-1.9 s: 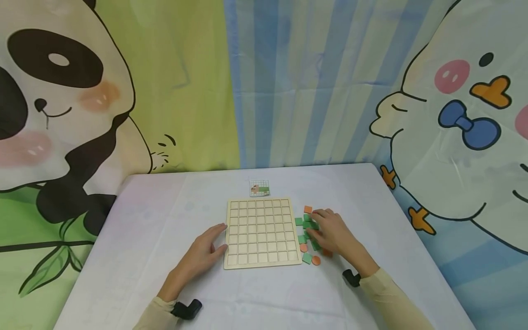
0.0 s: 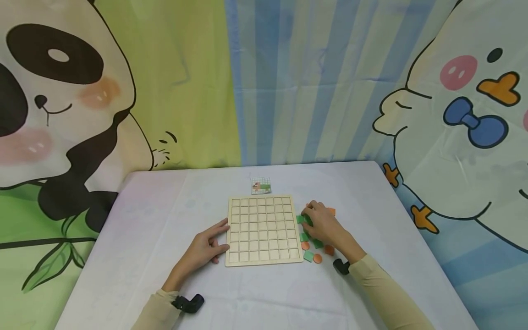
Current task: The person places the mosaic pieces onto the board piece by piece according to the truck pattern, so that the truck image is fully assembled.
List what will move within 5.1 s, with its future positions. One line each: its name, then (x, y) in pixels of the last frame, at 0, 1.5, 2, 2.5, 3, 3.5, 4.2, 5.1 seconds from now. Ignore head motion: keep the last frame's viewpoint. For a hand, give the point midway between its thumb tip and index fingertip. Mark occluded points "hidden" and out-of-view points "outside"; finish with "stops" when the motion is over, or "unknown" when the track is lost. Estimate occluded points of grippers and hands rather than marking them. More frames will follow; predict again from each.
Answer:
green square tile: (301, 219) (292, 223) stops
right hand: (300, 221) (292, 227) (291, 227) (290, 228) (298, 228) (304, 237) stops

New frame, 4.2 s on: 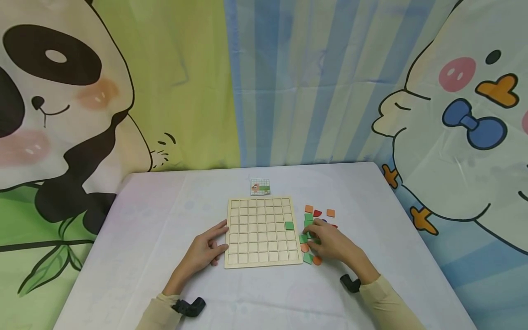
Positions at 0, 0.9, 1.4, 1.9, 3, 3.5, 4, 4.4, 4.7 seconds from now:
green square tile: (304, 238) (303, 235) (298, 235) (293, 234) stops
right hand: (304, 243) (305, 239) (299, 238) (295, 238) (292, 237) (306, 236) (311, 237) stops

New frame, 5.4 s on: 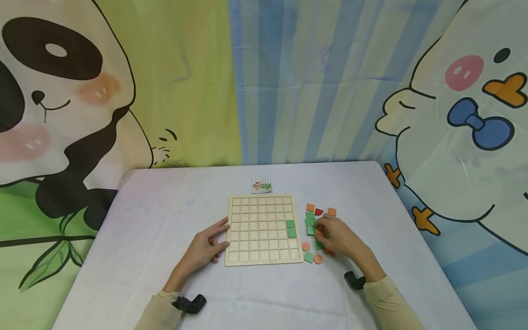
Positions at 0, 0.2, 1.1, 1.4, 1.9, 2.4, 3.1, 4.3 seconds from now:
green square tile: (311, 231) (308, 230) (288, 232) (285, 233) stops
right hand: (313, 235) (311, 234) (289, 236) (285, 237) (283, 237) (290, 233) (314, 225) (319, 226)

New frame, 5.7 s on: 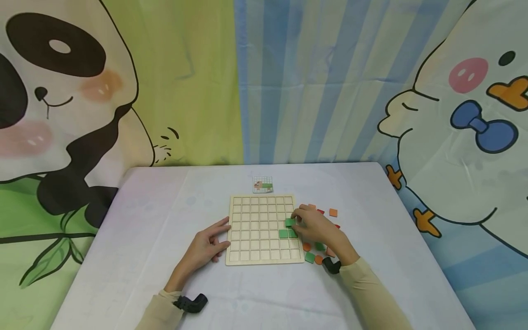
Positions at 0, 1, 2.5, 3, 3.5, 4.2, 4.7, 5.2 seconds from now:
green square tile: (311, 223) (311, 223) (311, 223) (311, 224) (310, 225) (304, 224) (291, 227) (277, 232)
right hand: (291, 226) (283, 227) (312, 228) (313, 229) (312, 229) (308, 228) (292, 231) (277, 236)

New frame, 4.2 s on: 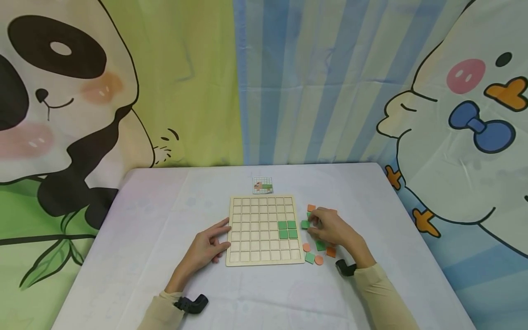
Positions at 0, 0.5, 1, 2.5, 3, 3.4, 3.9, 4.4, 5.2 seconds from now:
green square tile: (304, 225) (291, 227) (277, 232) stops
right hand: (308, 228) (292, 232) (278, 236) (286, 231) (308, 222) (311, 221) (312, 221) (313, 221) (307, 223)

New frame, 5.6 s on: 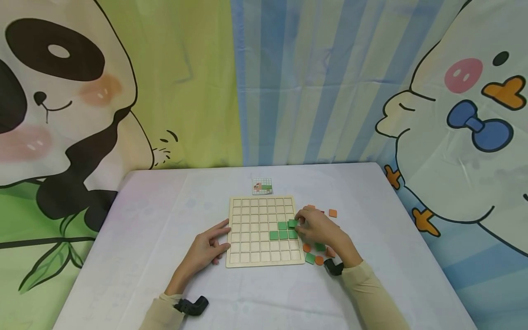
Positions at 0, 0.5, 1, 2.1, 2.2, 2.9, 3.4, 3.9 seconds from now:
green square tile: (292, 224) (279, 226) (275, 225) stops
right hand: (294, 227) (278, 229) (274, 228) (273, 228) (274, 227) (305, 238) (319, 249) (322, 250)

